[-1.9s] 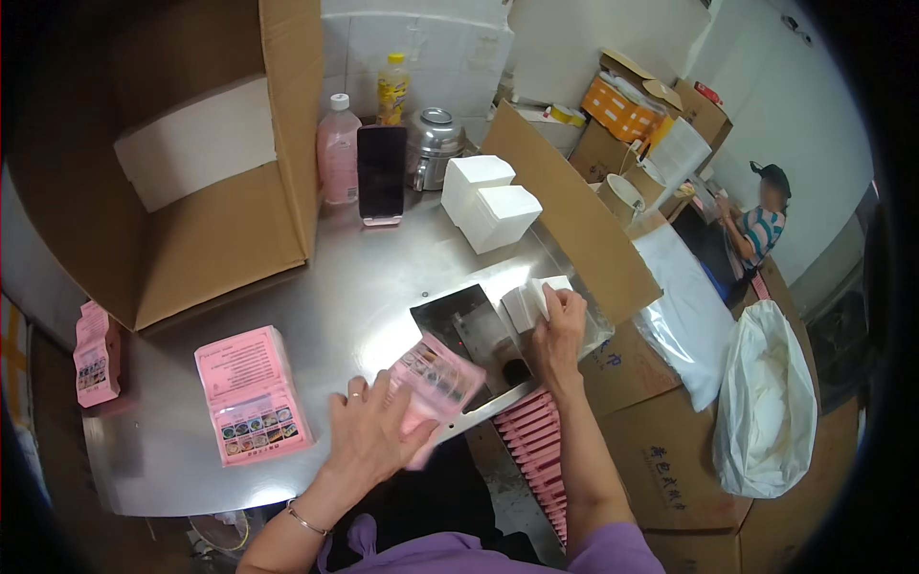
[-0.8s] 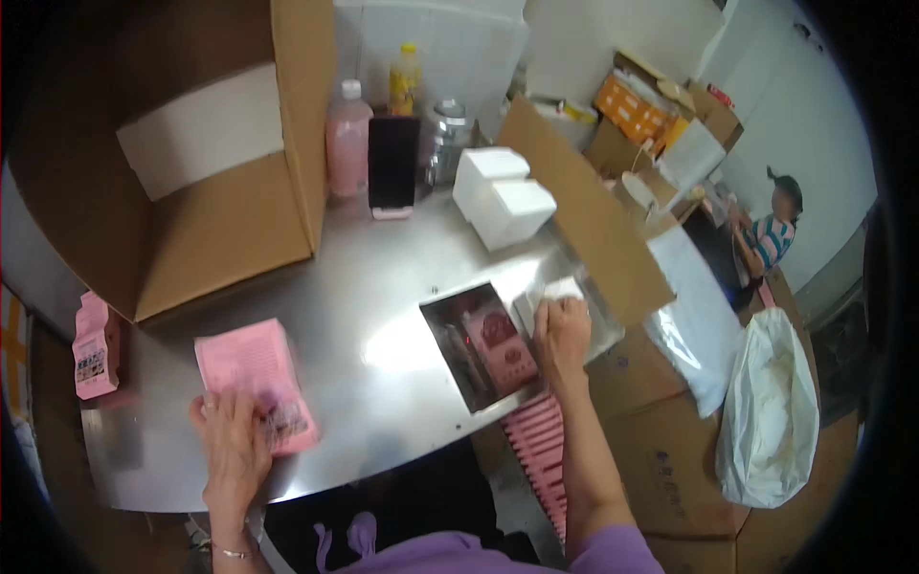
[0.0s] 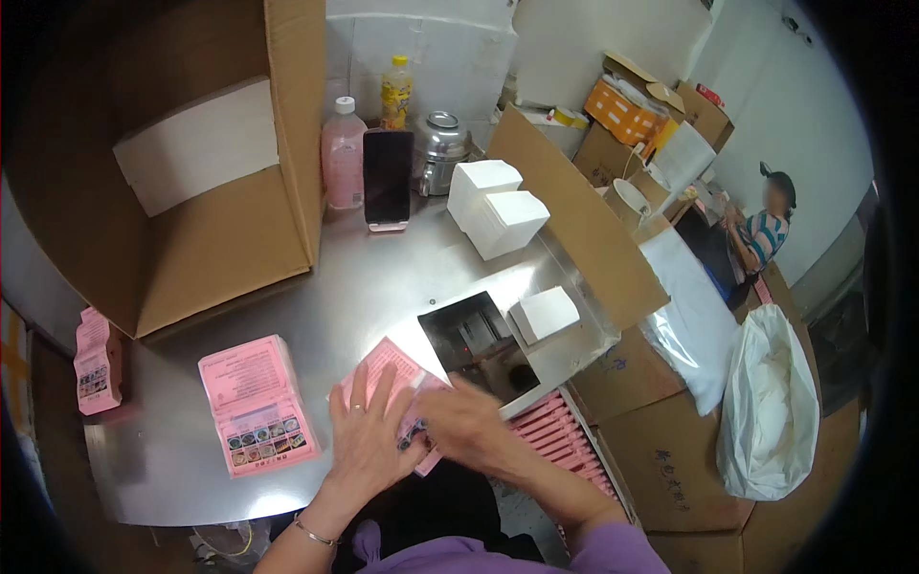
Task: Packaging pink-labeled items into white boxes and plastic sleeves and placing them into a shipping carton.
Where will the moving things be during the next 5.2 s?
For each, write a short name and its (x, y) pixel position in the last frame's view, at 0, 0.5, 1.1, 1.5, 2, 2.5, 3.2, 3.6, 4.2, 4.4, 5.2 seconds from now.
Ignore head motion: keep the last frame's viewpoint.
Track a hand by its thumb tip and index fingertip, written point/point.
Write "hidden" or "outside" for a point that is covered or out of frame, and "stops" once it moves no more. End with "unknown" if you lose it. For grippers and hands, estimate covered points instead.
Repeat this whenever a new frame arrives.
pink printed plastic sleeve: (393, 395) (437, 397) (449, 359) (494, 353) hidden hidden hidden hidden hidden hidden hidden
pink printed plastic sleeve: (256, 405) (256, 405) (256, 405) (251, 398) (410, 393) (394, 402) (410, 398) (455, 350) (496, 336) (496, 336) hidden
pink printed plastic sleeve: hidden hidden hidden hidden (250, 407) (250, 407) (250, 407) (250, 407) (250, 411) (248, 407) (382, 397)
short white tissue stack: (544, 314) (544, 314) (544, 314) (544, 314) (544, 314) (544, 314) (417, 411) hidden hidden hidden hidden
white tissue stack: (510, 224) (510, 224) (510, 224) (510, 224) (510, 224) (510, 224) (510, 224) (510, 224) (510, 231) (534, 264) (551, 289)
tall white tissue stack: (480, 189) (480, 189) (480, 189) (480, 189) (480, 189) (480, 189) (480, 189) (480, 189) (478, 202) (500, 231) (533, 242)
folded white tissues: hidden hidden hidden hidden (420, 407) (388, 401) hidden hidden hidden hidden hidden
left hand: (421, 435)/(404, 386) (432, 438)/(412, 401) (398, 447)/(403, 394) (243, 434)/(238, 419) (420, 451)/(417, 417) (421, 440)/(398, 389) (414, 447)/(400, 390) (396, 469)/(404, 432) (244, 444)/(245, 435) (246, 442)/(244, 433) (387, 425)/(380, 419)
right hand: (443, 401)/(435, 385) (548, 325)/(549, 309) (448, 360)/(447, 351) (529, 323)/(539, 314) (457, 425)/(448, 402) (493, 356)/(512, 340) (406, 425)/(395, 401) (465, 360)/(470, 359) (476, 171)/(488, 188) (504, 199)/(513, 217) (550, 283)/(554, 284)

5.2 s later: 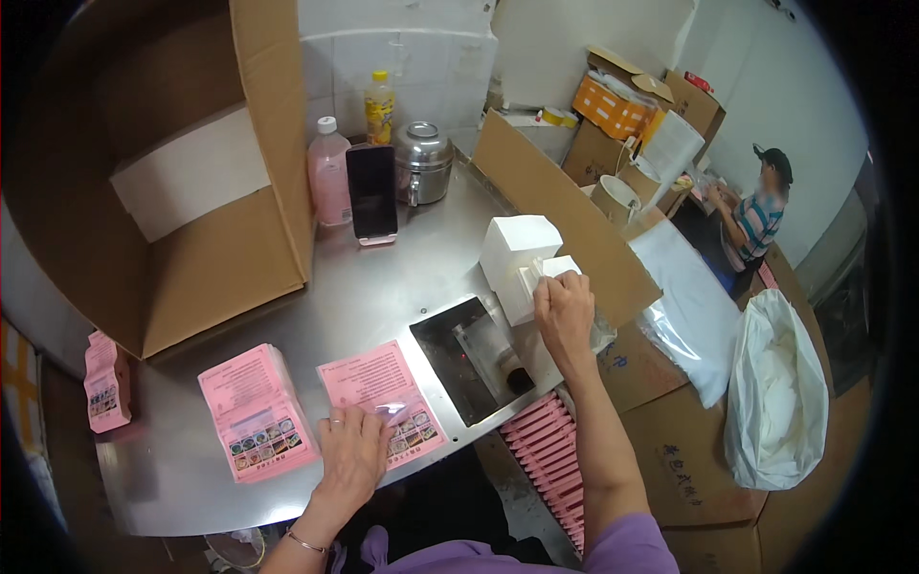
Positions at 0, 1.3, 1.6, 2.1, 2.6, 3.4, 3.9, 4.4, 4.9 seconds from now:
pink printed plastic sleeve: (381, 406) (423, 401) (422, 421) (466, 352) (496, 359) hidden hidden hidden hidden
pink printed plastic sleeve: (254, 413) (254, 413) (254, 413) (254, 413) (281, 393) (406, 391) (398, 401) (423, 416) (467, 357)
folded white tissues: hidden hidden hidden hidden hidden (404, 439) (396, 401) hidden hidden
left hand: (386, 432)/(379, 427) (430, 441)/(407, 408) (414, 449)/(400, 409) (382, 465)/(390, 432) (293, 438)/(292, 423) (412, 449)/(391, 396) (420, 438)/(395, 398) (416, 448)/(403, 407) (394, 470)/(404, 436)
right hand: (541, 287)/(544, 288) (538, 293)/(540, 284) (457, 403)/(444, 382) (471, 366)/(474, 364) (528, 297)/(535, 290) (421, 443)/(409, 423) (522, 305)/(531, 295) (483, 373)/(474, 351) (467, 372)/(471, 366)

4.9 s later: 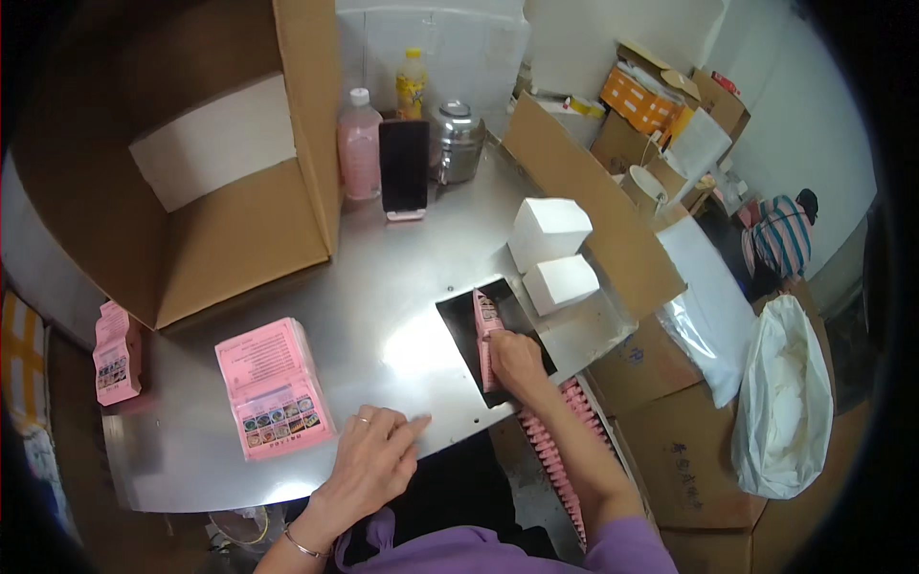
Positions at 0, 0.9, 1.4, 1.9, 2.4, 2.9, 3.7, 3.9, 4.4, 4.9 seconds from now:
pink printed plastic sleeve: (271, 387) (434, 380) (432, 384) (443, 400) (488, 338) (517, 341) hidden hidden hidden hidden
pink printed plastic sleeve: hidden (272, 390) (272, 390) (272, 390) (272, 390) (307, 368) (397, 381) (395, 387) (421, 382) (481, 341)
folded white tissues: hidden (421, 421) (432, 386) hidden hidden hidden hidden hidden hidden hidden
left hand: (410, 450)/(422, 416) (428, 436)/(417, 381) (448, 425)/(423, 382) (433, 431)/(422, 385) (409, 457)/(417, 426) (324, 419)/(327, 398) (428, 420)/(408, 377) (428, 414)/(401, 372) (418, 433)/(406, 386) (345, 433)/(351, 413)
right hand: (485, 354)/(490, 348) (432, 430)/(420, 409) (550, 297)/(558, 289) (502, 368)/(492, 345) (485, 351)/(489, 349) (556, 303)/(557, 290) (518, 331)/(526, 310) (548, 304)/(554, 300) (443, 439)/(430, 420) (499, 351)/(498, 344)

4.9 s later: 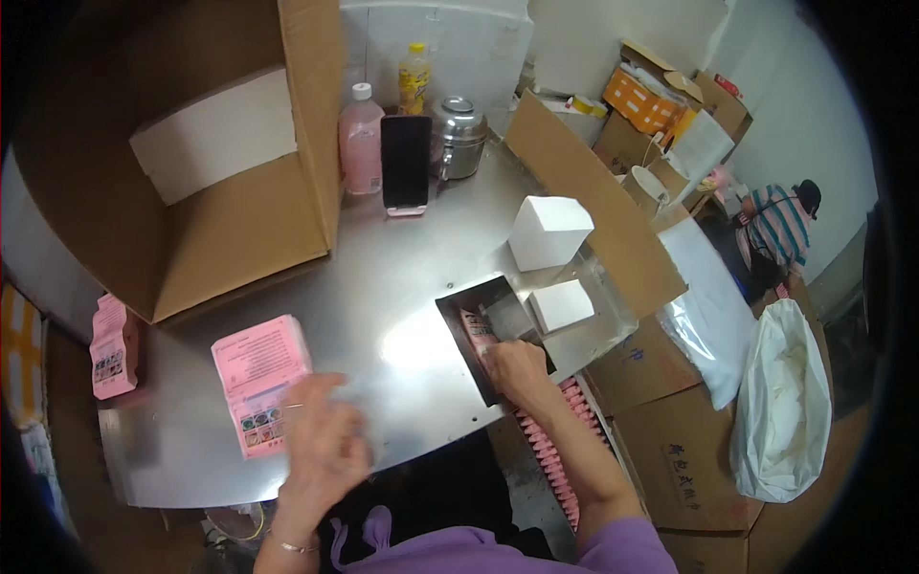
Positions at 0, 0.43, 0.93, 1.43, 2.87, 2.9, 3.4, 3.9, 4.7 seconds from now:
pink printed plastic sleeve: (480, 339) (516, 341) hidden hidden hidden hidden hidden hidden hidden
pink printed plastic sleeve: (264, 385) (360, 382) (424, 362) (419, 384) (520, 357) (520, 357) hidden hidden hidden
pink printed plastic sleeve: hidden (269, 389) (269, 389) (269, 389) (258, 381) (263, 373) (432, 386) (415, 372) (435, 394)
tall white tissue stack: (550, 232) (550, 232) (550, 232) (550, 232) (560, 275) (562, 277) (568, 286) stops
left hand: (343, 430)/(348, 410) (386, 417)/(380, 399) (447, 421)/(432, 372) (448, 416)/(416, 381) (272, 406)/(274, 397) (278, 402)/(280, 391) (430, 412)/(424, 400) (435, 407)/(403, 351) (427, 429)/(418, 384)
right hand: (498, 349)/(497, 342) (553, 314)/(556, 298) (424, 386)/(417, 362) (536, 340)/(538, 319) (547, 288)/(566, 257) (552, 288)/(570, 261) (560, 295)/(561, 270) (418, 397)/(412, 380) (505, 351)/(500, 327)

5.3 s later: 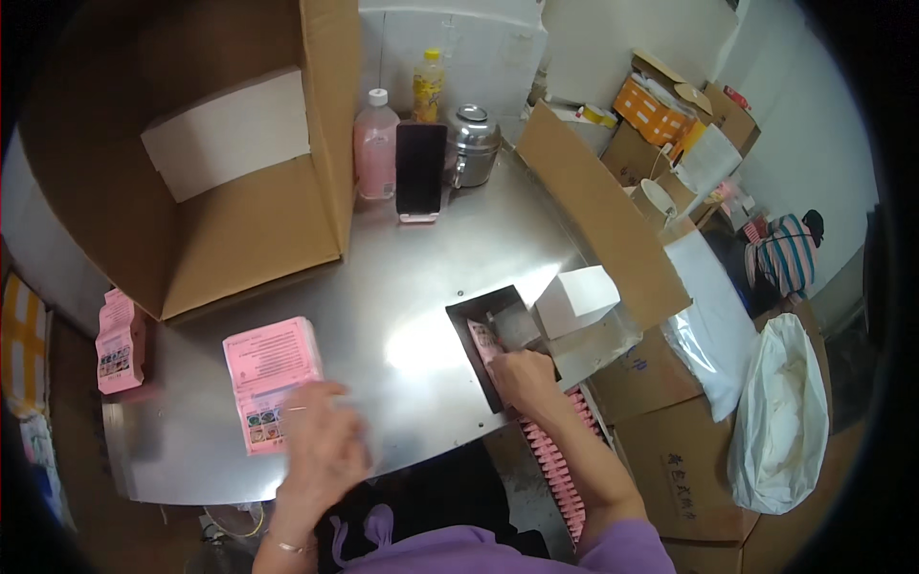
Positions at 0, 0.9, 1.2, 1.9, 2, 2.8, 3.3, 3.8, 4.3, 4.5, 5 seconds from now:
pink printed plastic sleeve: (274, 383) (429, 370) (416, 385) (439, 403) (432, 383) (523, 346) hidden hidden hidden hidden hidden
pink printed plastic sleeve: hidden (275, 388) (275, 388) (275, 388) (275, 388) (282, 376) (432, 368) (429, 377) (455, 414) (442, 388) (501, 330)
folded white tissues: hidden hidden hidden (470, 355) (427, 423) hidden hidden hidden hidden hidden hidden
folded white tissues: hidden hidden hidden hidden hidden hidden (430, 411) (427, 378) hidden hidden hidden
folded white tissues: hidden hidden hidden hidden hidden hidden hidden hidden (521, 323) (433, 412) hidden
left hand: (339, 437)/(348, 421) (446, 432)/(430, 369) (436, 423)/(419, 376) (430, 433)/(423, 388) (425, 431)/(418, 373) (290, 411)/(292, 395) (432, 434)/(421, 375) (445, 422)/(427, 380) (434, 436)/(426, 399) (432, 433)/(430, 381) (285, 428)/(283, 402)
right hand: (500, 357)/(502, 351) (434, 405)/(428, 381) (530, 333)/(539, 315) (491, 395)/(481, 374) (442, 428)/(429, 408) (565, 303)/(570, 297) (437, 426)/(428, 403) (558, 310)/(568, 296) (525, 362)/(521, 335) (427, 436)/(425, 411) (516, 343)/(520, 328)

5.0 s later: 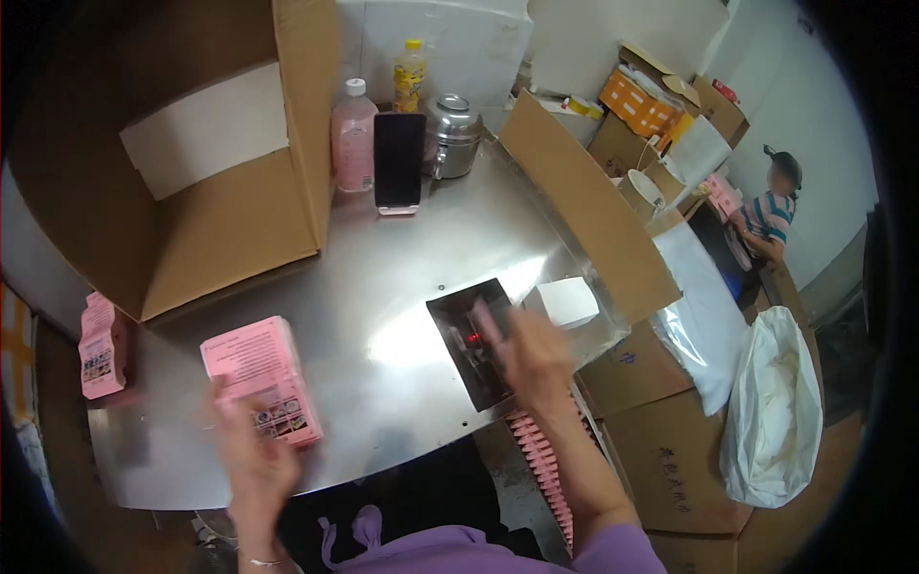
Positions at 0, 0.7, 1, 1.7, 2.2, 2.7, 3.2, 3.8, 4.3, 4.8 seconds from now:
pink printed plastic sleeve: (258, 383) (412, 377) (396, 379) (439, 401) (470, 338) (508, 340) hidden hidden hidden hidden
pink printed plastic sleeve: hidden (258, 391) (258, 391) (258, 391) (258, 391) (313, 366) (417, 366) (423, 385) (428, 379) (496, 321)
folded white tissues: hidden (414, 412) (417, 385) hidden hidden hidden hidden hidden hidden hidden
left hand: (266, 429)/(262, 403) (412, 429)/(399, 377) (415, 422)/(402, 374) (429, 444)/(419, 397) (361, 439)/(381, 403) (332, 421)/(334, 409) (429, 429)/(406, 378) (427, 419)/(403, 383) (421, 434)/(419, 372) (265, 417)/(259, 397)
right hand: (504, 338)/(508, 322) (423, 429)/(410, 408) (447, 386)/(442, 368) (519, 355)/(513, 327) (468, 351)/(469, 342) (551, 315)/(557, 304) (416, 403)/(410, 387) (550, 321)/(554, 307) (415, 409)/(409, 380) (524, 326)/(529, 322)

